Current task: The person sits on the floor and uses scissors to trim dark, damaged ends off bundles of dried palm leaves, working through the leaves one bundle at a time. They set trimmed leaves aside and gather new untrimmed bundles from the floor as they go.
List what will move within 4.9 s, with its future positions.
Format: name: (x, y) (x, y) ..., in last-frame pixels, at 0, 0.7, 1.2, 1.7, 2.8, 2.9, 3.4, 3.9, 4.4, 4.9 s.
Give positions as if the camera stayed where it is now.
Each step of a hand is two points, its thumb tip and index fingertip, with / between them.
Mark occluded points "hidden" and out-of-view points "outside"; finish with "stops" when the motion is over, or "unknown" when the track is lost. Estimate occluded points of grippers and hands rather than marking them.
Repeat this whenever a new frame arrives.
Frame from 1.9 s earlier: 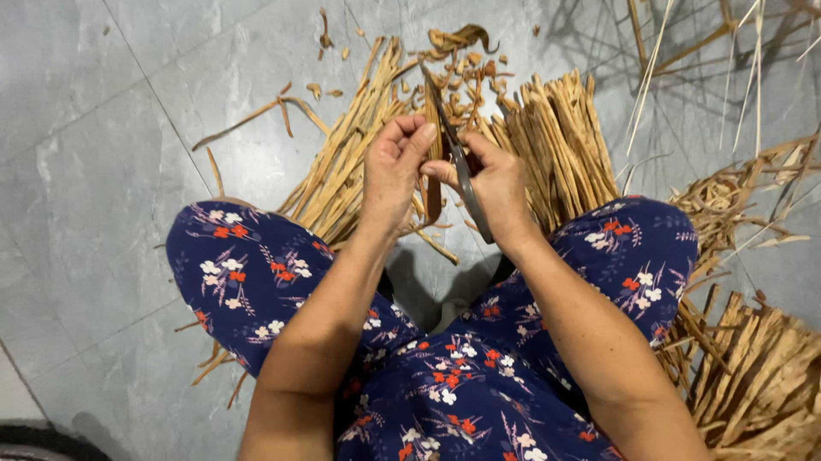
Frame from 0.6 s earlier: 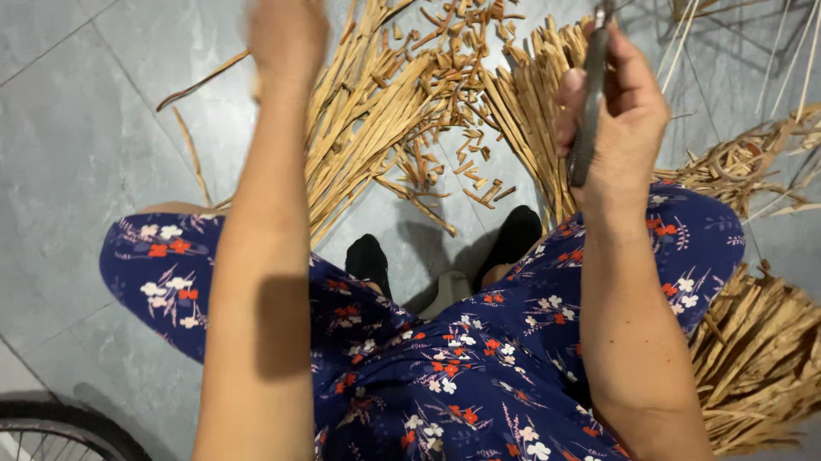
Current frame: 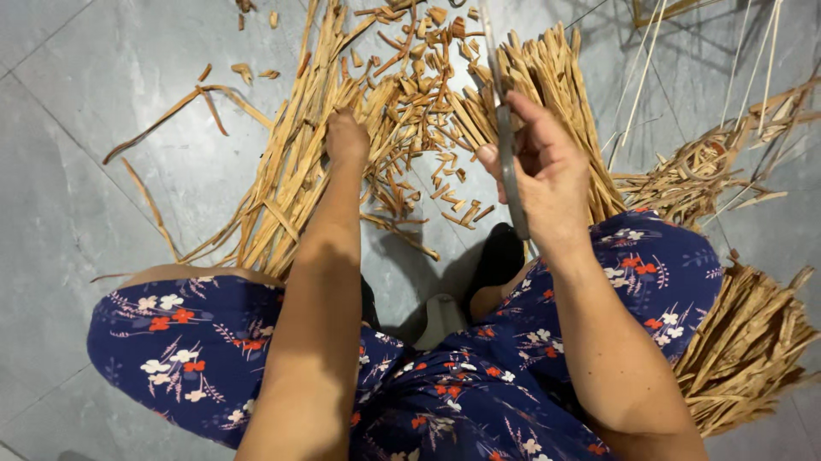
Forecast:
dark metal scissors: (503, 115) (518, 132) (499, 176) (474, 180) (466, 200) (464, 197) (454, 200) (572, 169) (574, 145) (543, 113)
bundle of dried palm leaves: (341, 102) (344, 86) (360, 146) (357, 177) (390, 192) (393, 194) (391, 200) (280, 98) (339, 126) (358, 119)
left hand: (367, 120)/(350, 104) (368, 96)/(354, 88) (376, 169)/(370, 158) (385, 185)/(375, 162) (417, 181)/(419, 159) (421, 185)/(424, 162) (422, 183)/(424, 171) (305, 83)/(281, 86) (361, 136)/(353, 126) (373, 126)/(359, 116)
right hand: (481, 151)/(508, 98) (492, 166)/(520, 115) (480, 221)/(492, 157) (460, 221)/(468, 163) (425, 264)/(477, 172) (422, 261)/(474, 173) (425, 245)/(460, 179) (555, 176)/(539, 150) (560, 155)/(541, 124) (520, 129)/(516, 106)

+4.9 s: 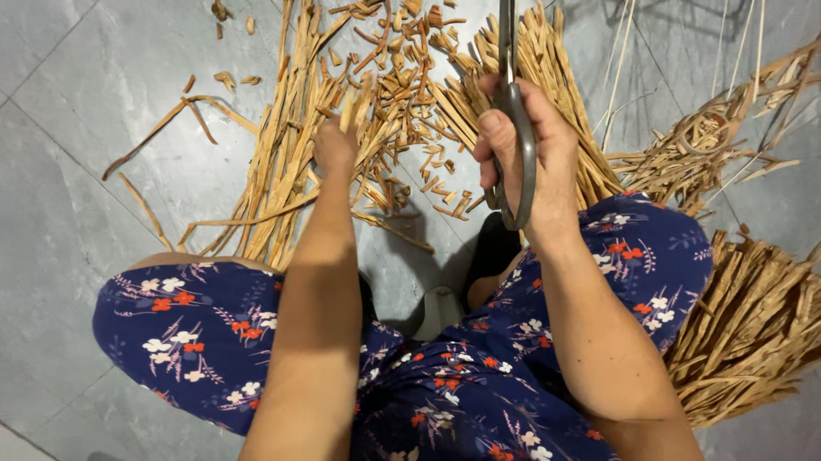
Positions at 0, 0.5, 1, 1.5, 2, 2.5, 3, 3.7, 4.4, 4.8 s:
dark metal scissors: (508, 92) (490, 105) (462, 144) (450, 145) (522, 135) (505, 117) (480, 90) (515, 124) (510, 117) (484, 102)
bundle of dried palm leaves: (344, 115) (341, 97) (389, 156) (388, 153) (171, 169) (251, 88) (294, 120) (326, 149) (264, 123) (275, 95)
left hand: (360, 121)/(346, 113) (362, 73)/(363, 65) (414, 150)/(411, 139) (416, 149)/(413, 118) (34, 68)/(79, 70) (257, 82)/(247, 80) (306, 138)/(273, 131) (340, 160)/(323, 152) (275, 123)/(272, 127) (281, 94)/(280, 89)
right hand: (484, 110)/(483, 87) (446, 144)/(503, 79) (421, 193)/(473, 115) (420, 184)/(447, 137) (486, 146)/(493, 116) (481, 136)/(480, 112) (453, 119)/(464, 88) (487, 148)/(491, 112) (481, 146)/(492, 106) (455, 132)/(471, 94)

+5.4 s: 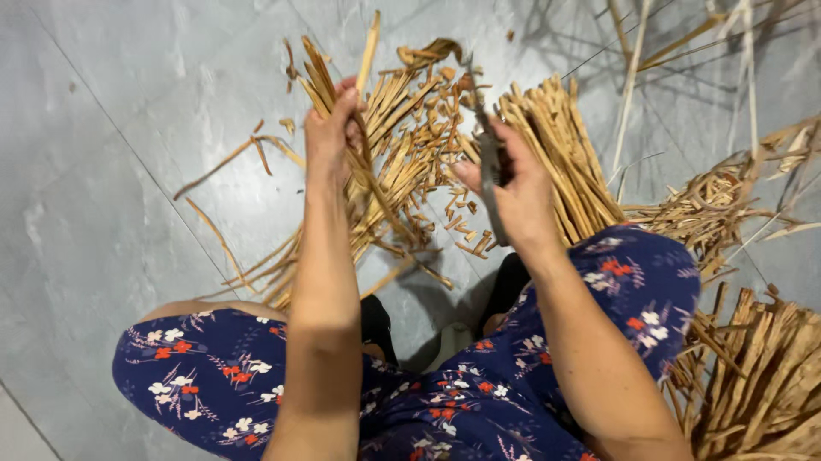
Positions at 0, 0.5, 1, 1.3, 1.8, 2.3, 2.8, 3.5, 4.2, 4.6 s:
dark metal scissors: (488, 141) (490, 170) (485, 194) (479, 204) (525, 188) (510, 176) (492, 159) (500, 160) (483, 181) (406, 241)
bundle of dried palm leaves: (344, 122) (401, 183) (371, 213) (355, 219) (194, 191) (205, 202) (317, 191) (227, 158) (332, 204) (301, 193)
left hand: (352, 95)/(353, 85) (415, 175)/(421, 157) (386, 196)/(390, 186) (374, 201)/(379, 196) (190, 150)/(202, 148) (270, 108)/(252, 120) (339, 196)/(325, 186) (263, 175)/(256, 174) (367, 205)/(374, 197) (311, 171)/(319, 161)
right hand: (455, 170)/(482, 124) (457, 206)/(494, 147) (463, 238)/(479, 170) (459, 251)/(466, 195) (499, 206)/(504, 178) (480, 194)/(489, 169) (463, 179)/(476, 150) (478, 178)/(477, 159) (439, 228)/(453, 184) (394, 277)/(394, 238)

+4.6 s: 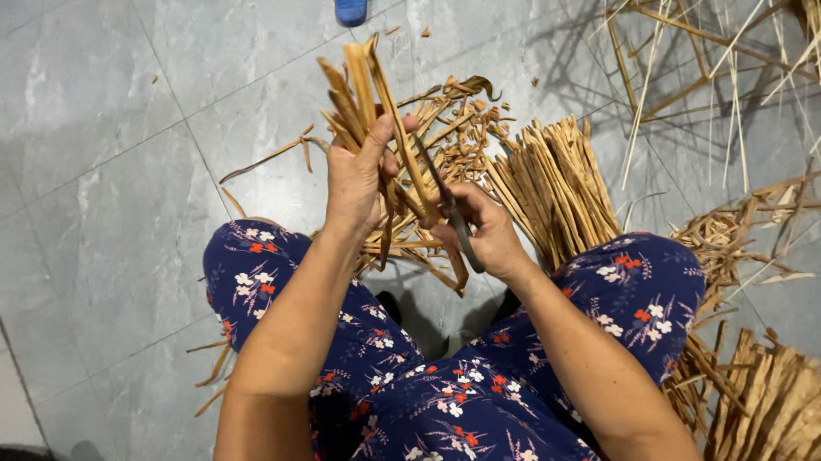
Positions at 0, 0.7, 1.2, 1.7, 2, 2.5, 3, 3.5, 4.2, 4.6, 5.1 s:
dark metal scissors: (448, 202) (475, 177) (474, 182) (474, 184) (479, 176) (556, 163) (559, 154) (560, 128) (562, 138) (501, 164) (478, 173)
bundle of dried palm leaves: (375, 141) (415, 160) (424, 162) (422, 166) (424, 171) (177, 146) (268, 173) (384, 175) (419, 129) (428, 164) (421, 163)
left hand: (389, 120)/(393, 119) (441, 162)/(432, 153) (449, 166)/(442, 159) (446, 172)/(439, 165) (446, 173)/(439, 167) (184, 116)/(166, 103) (337, 108)/(329, 99) (436, 149)/(435, 138) (442, 122)/(439, 118) (449, 173)/(445, 167) (447, 156)/(447, 149)
right hand: (434, 232)/(437, 200) (450, 202)/(463, 165) (448, 198)/(458, 176) (448, 196)/(457, 183) (459, 192)/(463, 192) (544, 162)/(530, 165) (534, 160)/(546, 143) (542, 138)/(552, 125) (542, 146)/(554, 130) (478, 190)/(502, 153) (453, 211)/(481, 159)

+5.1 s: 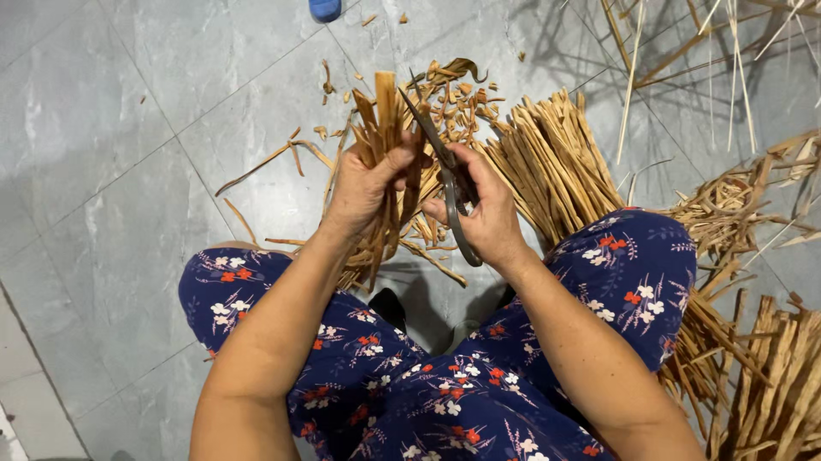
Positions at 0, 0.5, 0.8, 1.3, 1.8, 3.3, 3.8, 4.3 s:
dark metal scissors: (445, 164) (439, 163) (439, 163) (439, 164) (443, 169) (523, 94) (518, 119) (501, 138)
bundle of dried palm leaves: (385, 160) (387, 163) (383, 163) (385, 164) (386, 165) (385, 149) (389, 123) (412, 168)
left hand: (411, 150)/(411, 141) (411, 156)/(413, 142) (411, 154)/(406, 143) (408, 154)/(407, 145) (408, 150)/(409, 145) (399, 140)/(390, 131) (411, 121)/(404, 118) (433, 187)/(426, 173)
right hand: (422, 207)/(449, 148) (415, 206)/(441, 151) (412, 210)/(444, 151) (411, 208)/(444, 151) (416, 195)/(434, 161) (518, 99)/(505, 113) (496, 132)/(503, 122) (465, 157)/(509, 123)

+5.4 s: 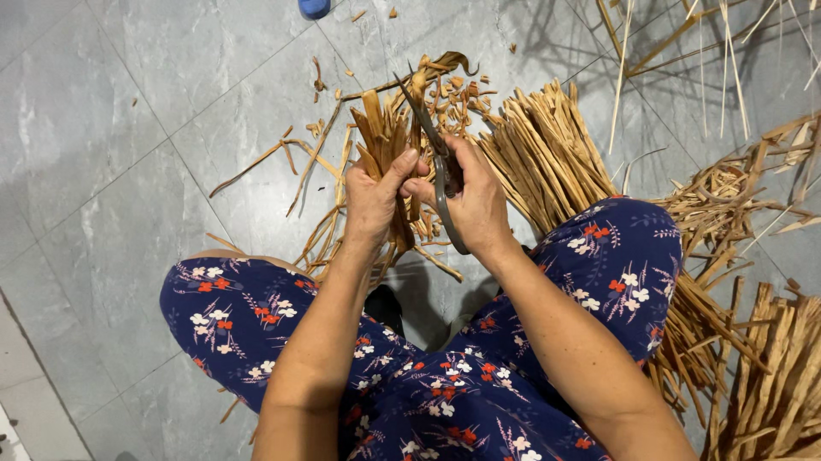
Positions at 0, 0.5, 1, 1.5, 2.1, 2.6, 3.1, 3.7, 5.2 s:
dark metal scissors: (441, 154) (459, 157) (540, 133) (532, 127) (522, 103) (470, 147) (447, 158) (456, 157) (509, 95)
bundle of dried palm leaves: (387, 160) (361, 161) (115, 209) (319, 170) (392, 187) (393, 150) (401, 176) (384, 165) (396, 167)
left hand: (411, 152)/(415, 157) (385, 153)/(386, 151) (126, 164)/(115, 155) (371, 128)/(363, 127) (412, 186)/(399, 172) (408, 146)/(404, 143) (424, 170)/(418, 163) (403, 168)/(400, 167) (406, 168)/(394, 162)
right hand: (406, 188)/(439, 142) (429, 154)/(440, 145) (542, 124)/(520, 120) (535, 119)/(514, 120) (514, 95)/(504, 100) (434, 173)/(476, 132) (414, 189)/(454, 145) (428, 164)/(442, 155) (490, 98)/(490, 102)

